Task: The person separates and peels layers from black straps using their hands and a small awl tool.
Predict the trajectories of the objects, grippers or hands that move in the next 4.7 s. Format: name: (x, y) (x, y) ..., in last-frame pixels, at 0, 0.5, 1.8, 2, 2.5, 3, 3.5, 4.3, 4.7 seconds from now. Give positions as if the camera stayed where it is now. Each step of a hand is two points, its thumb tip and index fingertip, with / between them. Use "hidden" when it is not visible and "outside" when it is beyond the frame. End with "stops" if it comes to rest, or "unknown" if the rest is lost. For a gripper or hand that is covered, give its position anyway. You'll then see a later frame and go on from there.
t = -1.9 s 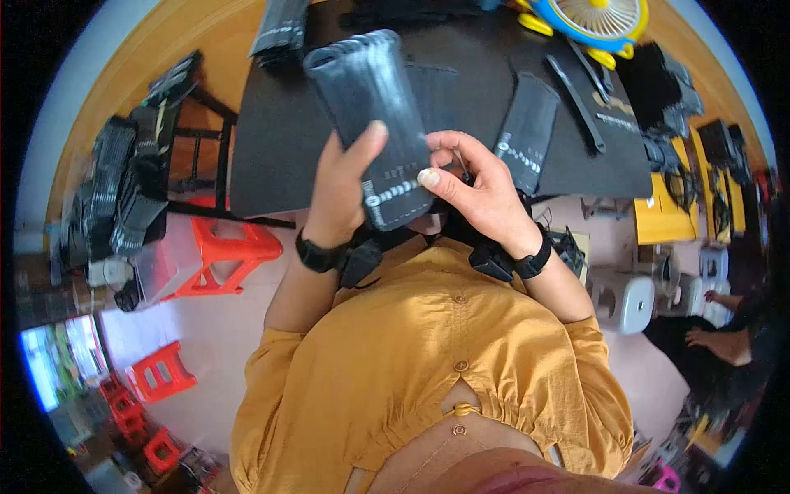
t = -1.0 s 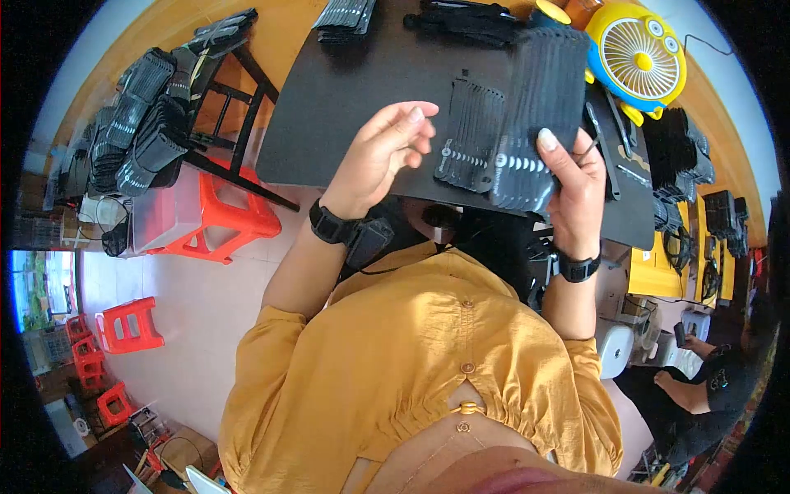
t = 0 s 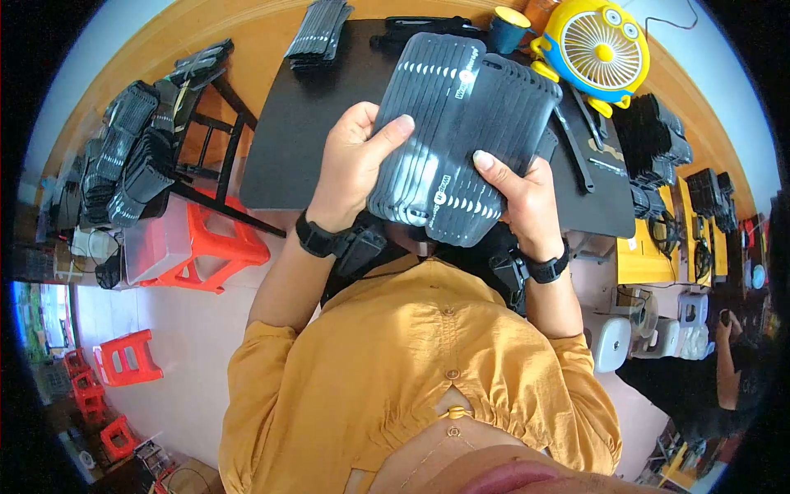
grey sheet of straps with white logos: (496, 148) (482, 174) (536, 175) (481, 175) (406, 155) (444, 138) (400, 166) (335, 166) (333, 163)
sheet of straps with black fuzzy back: (422, 123) (411, 145) (325, 150) (325, 150) (325, 150) (325, 150) (340, 170) (302, 158) (317, 164)
small yellow-handled awl: hidden hidden hidden hidden (464, 182) (482, 196) (458, 194) (389, 171) (401, 173)
left hand: (404, 121)/(396, 123) (404, 105)/(423, 87) (340, 192)/(350, 160) (339, 177)/(352, 146) (396, 134)/(398, 129) (327, 126)/(327, 116) (313, 136)/(295, 119) (288, 113)/(319, 101) (307, 115)/(322, 110)
right hand: (481, 160)/(475, 145) (460, 202)/(455, 182) (601, 141)/(592, 126) (526, 119)/(514, 110) (443, 133)/(448, 162) (458, 143)/(452, 136) (421, 177)/(413, 174) (357, 179)/(350, 173) (356, 184)/(360, 179)

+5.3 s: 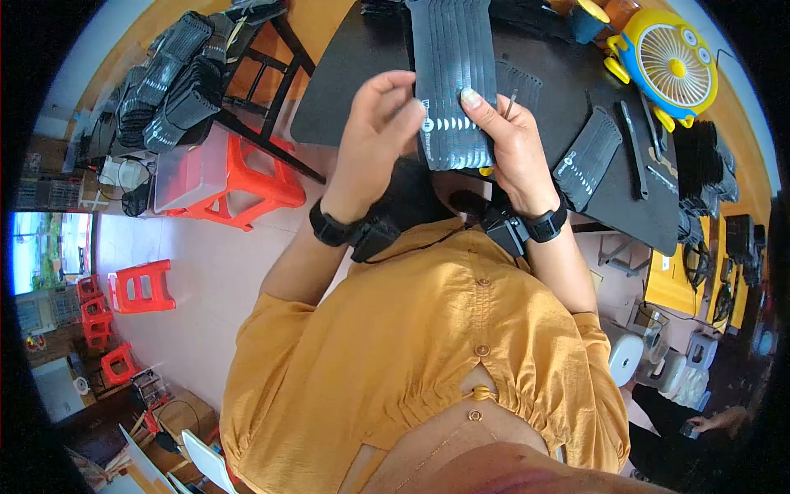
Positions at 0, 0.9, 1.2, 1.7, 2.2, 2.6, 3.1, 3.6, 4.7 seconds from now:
grey sheet of straps with white logos: (453, 77) (472, 82) (480, 83) (464, 84) (473, 73) outside outside (518, 61) (494, 112)
small yellow-handled awl: (497, 138) (516, 137) (520, 138) hidden hidden hidden hidden hidden hidden
left hand: (413, 102)/(405, 73) (444, 160)/(436, 151) (456, 164)/(444, 176) (457, 101)/(462, 93) (453, 84)/(454, 85) outside outside (483, 62)/(478, 38) (455, 106)/(453, 84)
right hand: (466, 97)/(454, 110) (477, 114)/(472, 133) (485, 113)/(479, 133) (470, 136)/(478, 124) (488, 115)/(493, 101) (525, 134)/(524, 109) (540, 133)/(538, 109) (572, 63)/(594, 55) (554, 94)/(558, 86)

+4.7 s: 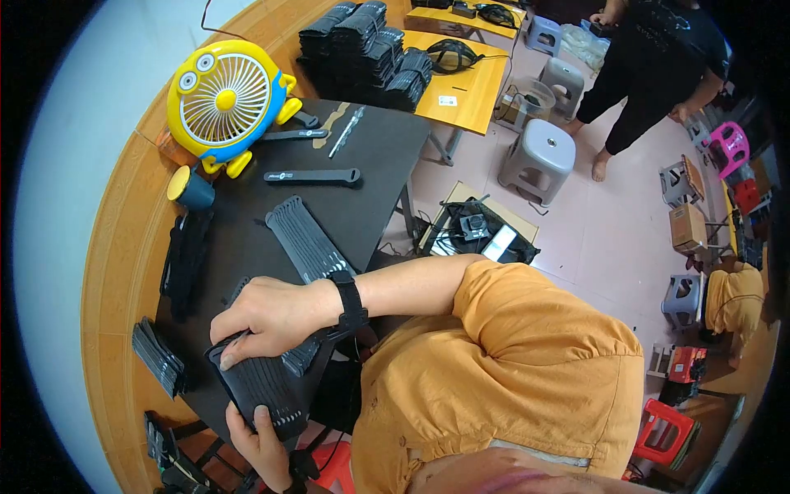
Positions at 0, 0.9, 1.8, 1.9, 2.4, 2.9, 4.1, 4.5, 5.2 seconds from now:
grey sheet of straps with white logos: (259, 385) (259, 374) (143, 363) (145, 359) (154, 357) stops
grey sheet of straps with white logos: (294, 348) (294, 348) (294, 348) (294, 348) (294, 348) (294, 348) (299, 344) (317, 376) (246, 391)
grey sheet of straps with white logos: (309, 243) (309, 243) (309, 243) (309, 243) (309, 243) (309, 243) (309, 243) (307, 254) (260, 269)
left hand: (257, 408)/(242, 395) (264, 412)/(254, 399) (138, 367)/(144, 365) (139, 362)/(145, 361) (149, 365)/(156, 366) (171, 352)/(146, 354) (242, 316)/(235, 310) (306, 343)/(272, 326) (252, 318)/(221, 292)
right hand: (234, 368)/(229, 348) (236, 342)/(232, 323) (271, 257)/(260, 244) (272, 256)/(261, 242) (274, 255)/(263, 242) (271, 261)/(260, 248) (325, 276)/(309, 232) (324, 266)/(307, 218) (315, 251)/(306, 217)

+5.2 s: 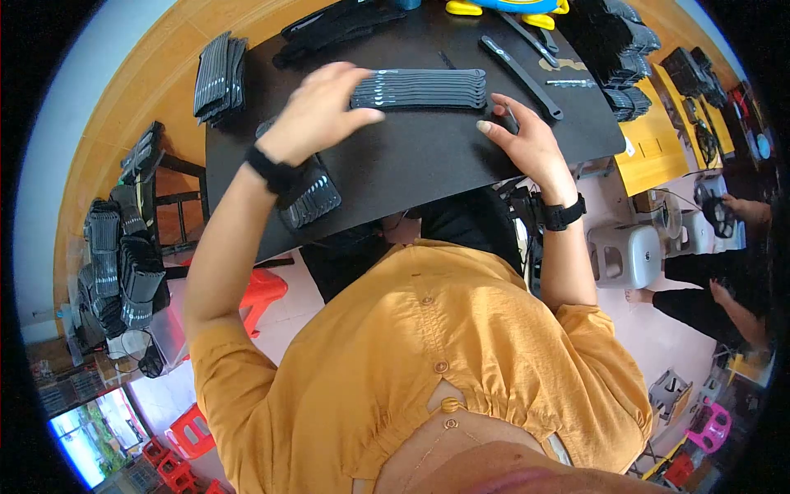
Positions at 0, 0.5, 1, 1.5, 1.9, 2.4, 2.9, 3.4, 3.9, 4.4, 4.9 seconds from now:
grey sheet of straps with white logos: (417, 89) (456, 75) (466, 103) (472, 119) (456, 116) (405, 98) (434, 151) (438, 151) (489, 183) (480, 157) (420, 79)
sheet of straps with black fuzzy back: hidden hidden hidden hidden hidden hidden hidden (435, 83) (385, 127) (264, 161) (266, 200)
small yellow-handled awl: hidden hidden (524, 140) (517, 144) (534, 143) (509, 163) (503, 150) (495, 135) (454, 94) (422, 68) (397, 50)
left hand: (372, 115)/(368, 70) (427, 94)/(424, 85) (461, 112)/(455, 82) (450, 127)/(445, 84) (413, 137)/(408, 113) (392, 92)/(402, 79) (433, 136)/(445, 121) (402, 111)/(446, 111) (339, 93)/(387, 90) (228, 140)/(252, 126) (235, 185)/(252, 174)
right hand: (484, 126)/(498, 97) (493, 123)/(504, 98) (499, 94)/(495, 76) (513, 81)/(505, 85) (536, 91)/(525, 88) (481, 123)/(480, 112) (447, 119)/(456, 88) (447, 152)/(445, 129) (496, 188)/(496, 171) (479, 128)/(496, 132) (390, 71)/(404, 61)

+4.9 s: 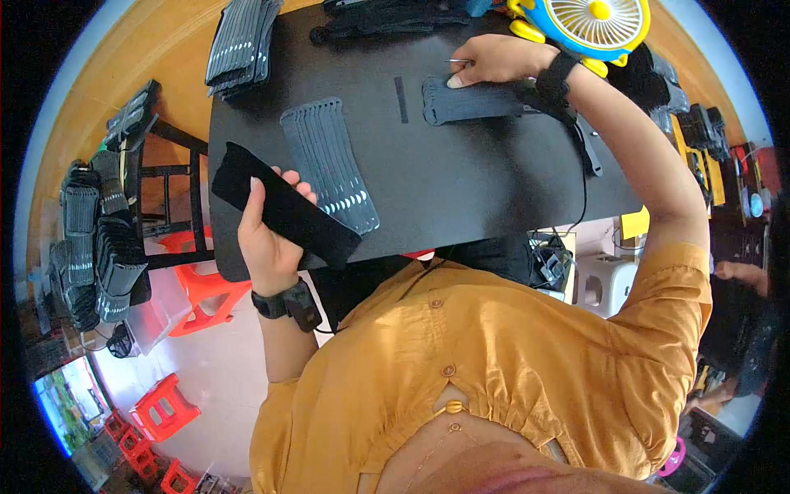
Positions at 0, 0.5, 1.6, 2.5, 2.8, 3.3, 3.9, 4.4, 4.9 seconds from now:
grey sheet of straps with white logos: (479, 100) (465, 93) (355, 218) (608, 227) (597, 230) (560, 169) (529, 162) (488, 124) (255, 32)
sheet of straps with black fuzzy back: (286, 205) (286, 205) (343, 234) (457, 156) (471, 180) (522, 161) hidden hidden hidden
small yellow-handled awl: (463, 62) (444, 59) (415, 162) (596, 246) (633, 210) (598, 199) (586, 160) (554, 192) (523, 223)
left hand: (251, 182)/(273, 171) (251, 184)/(275, 172) (292, 155)/(328, 133) (432, 122)/(402, 71) (469, 171)/(497, 150) (556, 120)/(554, 103) (542, 140)/(528, 124) (489, 88)/(480, 81) (242, 29)/(256, 31)
right hand: (452, 83)/(465, 75) (434, 81)/(448, 72) (340, 131)/(354, 155) (631, 188)/(611, 186) (626, 195)/(608, 190) (608, 147)/(589, 142) (565, 138)/(556, 141) (511, 178)/(518, 170) (491, 178)/(482, 155)

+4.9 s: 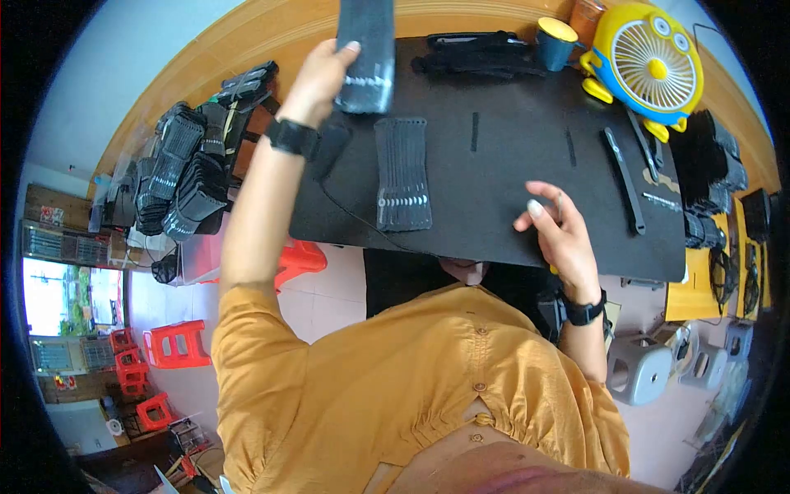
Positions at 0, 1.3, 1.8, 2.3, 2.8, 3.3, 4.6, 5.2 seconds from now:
grey sheet of straps with white logos: (402, 173) (402, 173) (402, 173) (402, 173) (355, 162) (349, 157) stops
grey sheet of straps with white logos: (367, 49) (350, 47) stops
narrow black strap stack: (626, 180) (626, 180) (626, 180) (626, 180) (626, 180) (620, 166) (502, 159) (455, 151)
small yellow-handled awl: (554, 253) (559, 241) (559, 252) (558, 244) (555, 265) hidden hidden (539, 241)
left hand: (357, 44)/(368, 49) (349, 31)/(346, 44) (299, 30)/(314, 44) (393, 168)/(383, 136) (351, 193)/(359, 152) (411, 218)/(423, 187) (505, 207)/(518, 198) (471, 180)/(488, 177)
right hand: (531, 206)/(530, 187) (536, 208)/(531, 194) (536, 210)/(532, 194) (534, 210)/(529, 196) (532, 216)/(530, 202) (625, 194)/(638, 184) (505, 236)/(513, 220) (542, 209)/(522, 204)

